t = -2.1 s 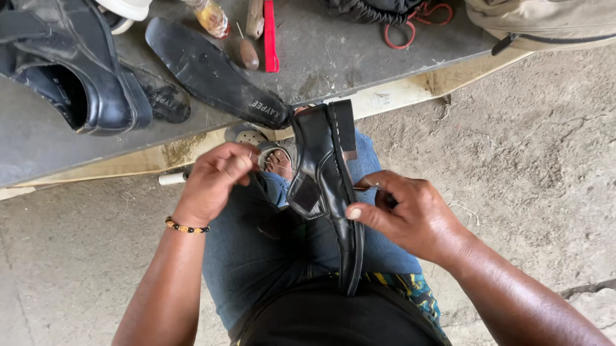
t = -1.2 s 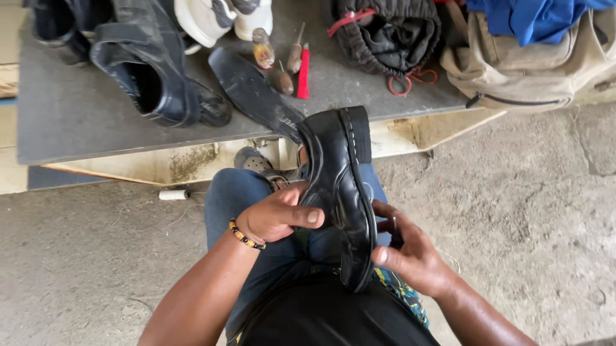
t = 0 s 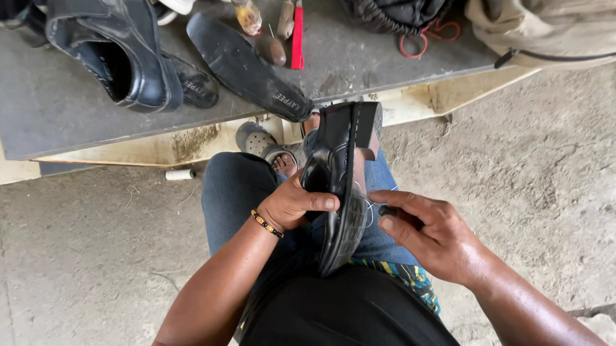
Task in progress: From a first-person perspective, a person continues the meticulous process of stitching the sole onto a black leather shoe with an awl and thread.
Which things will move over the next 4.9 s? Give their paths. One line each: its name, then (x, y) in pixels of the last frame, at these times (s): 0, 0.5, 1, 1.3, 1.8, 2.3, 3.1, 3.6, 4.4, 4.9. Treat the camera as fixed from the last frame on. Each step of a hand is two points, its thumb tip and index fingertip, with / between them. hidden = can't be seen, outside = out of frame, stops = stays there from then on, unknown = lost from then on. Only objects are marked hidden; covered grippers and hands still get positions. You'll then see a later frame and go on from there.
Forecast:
black leather shoe: (345, 183) (344, 185) (343, 184) (344, 185) (354, 182) (346, 179) (350, 171) (351, 165) (350, 188) (353, 189)
stitching awl with red handle: (395, 213) (396, 207) (393, 209) (391, 209) (408, 211) (387, 204) (395, 200) (394, 167) (391, 183) (392, 184)
white stitching thread: (368, 209) (367, 210) (366, 212) (367, 212) (384, 192) (365, 208) (384, 178) (343, 173) (285, 167) hidden
left hand: (343, 212)/(344, 182) (337, 211)/(339, 187) (337, 211)/(338, 189) (340, 213)/(341, 190) (364, 216)/(370, 192) (341, 212)/(349, 190) (364, 209)/(362, 193) (351, 188)/(359, 176) (276, 154)/(276, 150) (340, 192)/(351, 180)
right hand: (391, 226)/(378, 206) (380, 215)/(380, 197) (382, 217)/(380, 202) (378, 214)/(368, 200) (397, 210)/(381, 204) (376, 210)/(358, 194) (386, 203)/(372, 197) (385, 178)/(383, 173) (380, 191)/(376, 186) (384, 191)/(377, 188)

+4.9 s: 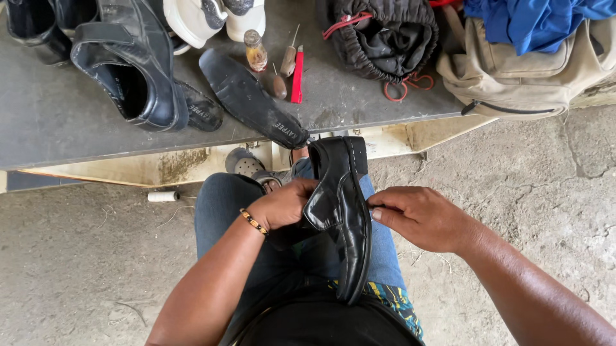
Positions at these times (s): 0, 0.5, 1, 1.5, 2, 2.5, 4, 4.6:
stitching awl with red handle: (380, 208) (380, 207) (384, 208) (383, 209) (400, 196) (380, 219) (414, 237) outside
white stitching thread: hidden hidden hidden hidden (370, 194) (366, 207) (382, 204) (445, 200)
left hand: (332, 215)/(342, 203) (293, 175)/(301, 176) (339, 214)/(344, 210) (337, 217)/(341, 214) (332, 208)/(336, 206) (301, 197)/(304, 188) (366, 235)/(376, 187) (396, 215)/(395, 215)
right hand: (373, 214)/(367, 212) (368, 215)/(367, 215) (372, 220)/(373, 225) (371, 220)/(374, 226) (374, 218)/(395, 205) (355, 237)/(366, 220) (418, 236)/(400, 230) (610, 266)/(603, 242)

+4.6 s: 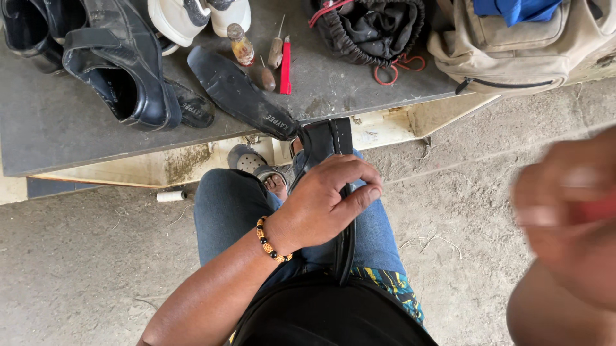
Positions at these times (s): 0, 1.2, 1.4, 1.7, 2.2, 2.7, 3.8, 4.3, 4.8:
black leather shoe: (339, 197) (342, 199) (344, 201) (344, 202) (345, 201) (346, 203) (340, 203) (330, 187) (336, 187)
stitching awl with red handle: (592, 210) (393, 197) (398, 189) (397, 197) (382, 201) (392, 189) (425, 187) (407, 193) (384, 198)
white stitching thread: (424, 174) (362, 166) (364, 167) (362, 171) (360, 170) (366, 170) (373, 179) (366, 180) (368, 187)
left hand: (380, 194)/(379, 194) (357, 182)/(355, 179) (363, 187)/(360, 183) (360, 180)/(364, 172) (350, 180)/(359, 144) (362, 187)/(374, 154) (350, 182)/(360, 151) (297, 148)/(294, 134) (295, 173)/(299, 186)
right hand: (583, 226)/(576, 203) (379, 203)/(377, 188) (381, 193)/(383, 175) (384, 201)/(383, 187) (370, 202)/(367, 192) (382, 193)/(380, 179) (415, 193)/(412, 208) (401, 184)/(391, 204) (355, 207)/(367, 181)

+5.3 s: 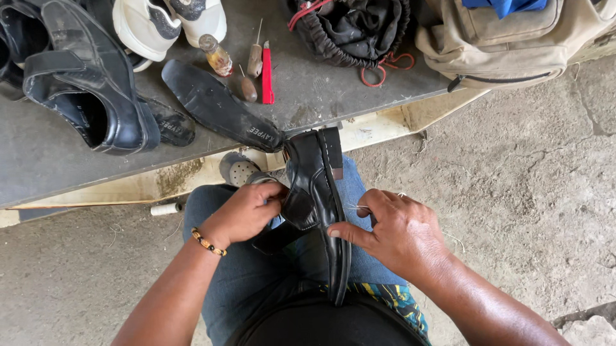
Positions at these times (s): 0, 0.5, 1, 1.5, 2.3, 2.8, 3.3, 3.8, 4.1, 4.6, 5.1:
black leather shoe: (321, 204) (321, 199) (321, 201) (335, 207) (313, 208) (313, 208) (313, 204) (315, 193) (315, 194) (325, 208) (323, 220)
stitching awl with red handle: (372, 217) (364, 219) (365, 216) (378, 218) (366, 233) (368, 231) (379, 224) (373, 218) (364, 220) (375, 208) (375, 219)
white stitching thread: (353, 207) (351, 211) (351, 208) (370, 210) (349, 252) (350, 249) (350, 235) (353, 213) hidden hidden hidden
left hand: (286, 210)/(287, 210) (266, 192)/(249, 202) (257, 181)/(246, 188) (311, 210)/(335, 199) (319, 237)/(323, 212) (325, 240)/(329, 212) (341, 236)/(343, 212) (344, 235)/(344, 222) (348, 236)/(346, 224) (330, 233)/(336, 212) (308, 213)/(318, 207)
right hand: (334, 233)/(365, 219) (337, 231)/(362, 228) (339, 230)/(354, 225) (357, 231)/(365, 229) (355, 236)/(343, 221) (360, 235)/(345, 223) (367, 227)/(352, 226) (364, 226)/(349, 222) (359, 228)/(359, 225) (366, 220)/(360, 212) (364, 228)/(359, 220)

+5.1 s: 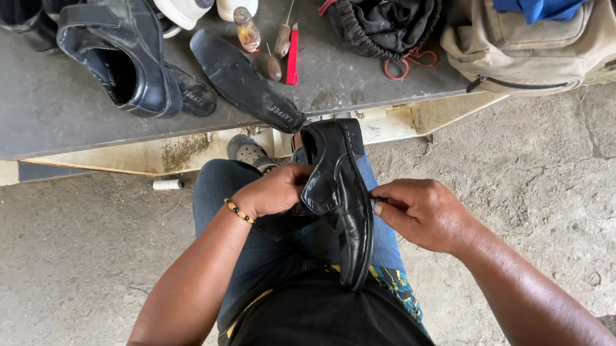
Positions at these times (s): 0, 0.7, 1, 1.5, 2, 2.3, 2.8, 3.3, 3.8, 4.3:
stitching awl with red handle: (390, 203) (386, 199) (386, 200) (403, 202) (421, 204) (380, 210) (387, 193) (389, 201) (419, 217) (596, 248)
white stitching thread: hidden hidden hidden (382, 199) (378, 201) (363, 199) (362, 191) (360, 192) (381, 196) (472, 199)
left hand: (324, 192)/(333, 188) (328, 193)/(334, 190) (336, 203)/(340, 206) (330, 199)/(335, 204) (326, 183)/(337, 183) (285, 173)/(287, 165) (287, 171)/(292, 169) (285, 167)/(291, 161) (353, 215)/(357, 160) (373, 192)/(374, 193)
right hand: (378, 210)/(374, 202) (374, 206)/(372, 207) (373, 208)/(377, 215) (373, 213)/(401, 215) (406, 217)/(400, 216) (355, 230)/(367, 215) (376, 202)/(371, 188) (377, 211)/(374, 197) (425, 218)/(407, 208) (510, 233)/(490, 242)

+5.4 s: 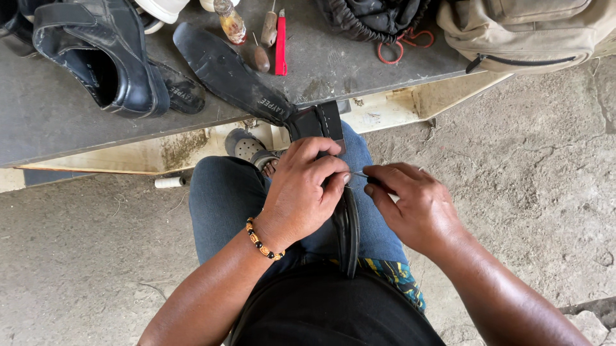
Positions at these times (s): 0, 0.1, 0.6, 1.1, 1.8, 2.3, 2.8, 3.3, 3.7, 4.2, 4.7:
black leather shoe: (342, 197) (340, 197) (340, 197) (340, 197) (327, 183) (328, 181) (327, 173) (337, 183) (341, 185) (342, 185) (329, 187)
stitching awl with red handle: (377, 181) (378, 183) (603, 251) (381, 183) (411, 192) (402, 196) (394, 200) (387, 203) (390, 205) (450, 199) (378, 216)
white stitching thread: (353, 175) (349, 186) (382, 173) (351, 179) (365, 184) (366, 187) (361, 193) (374, 195) (380, 198) (400, 170) (364, 188)
left hand: (347, 177)/(345, 178) (346, 177)/(344, 178) (340, 177)/(343, 180) (347, 178)/(344, 178) (282, 152)/(300, 172) (291, 190)/(294, 185) (269, 170)/(251, 181) (252, 177)/(236, 176) (307, 136)/(336, 160) (354, 233)/(364, 192) (327, 217)/(339, 180)
right hand: (369, 191)/(367, 175) (371, 190)/(367, 176) (552, 244)/(541, 204) (358, 185)/(356, 177) (389, 195)/(377, 180) (346, 209)/(380, 197) (344, 210)/(375, 209) (361, 213)/(372, 207) (369, 212)/(374, 207) (446, 181)/(431, 178) (369, 230)/(360, 207)

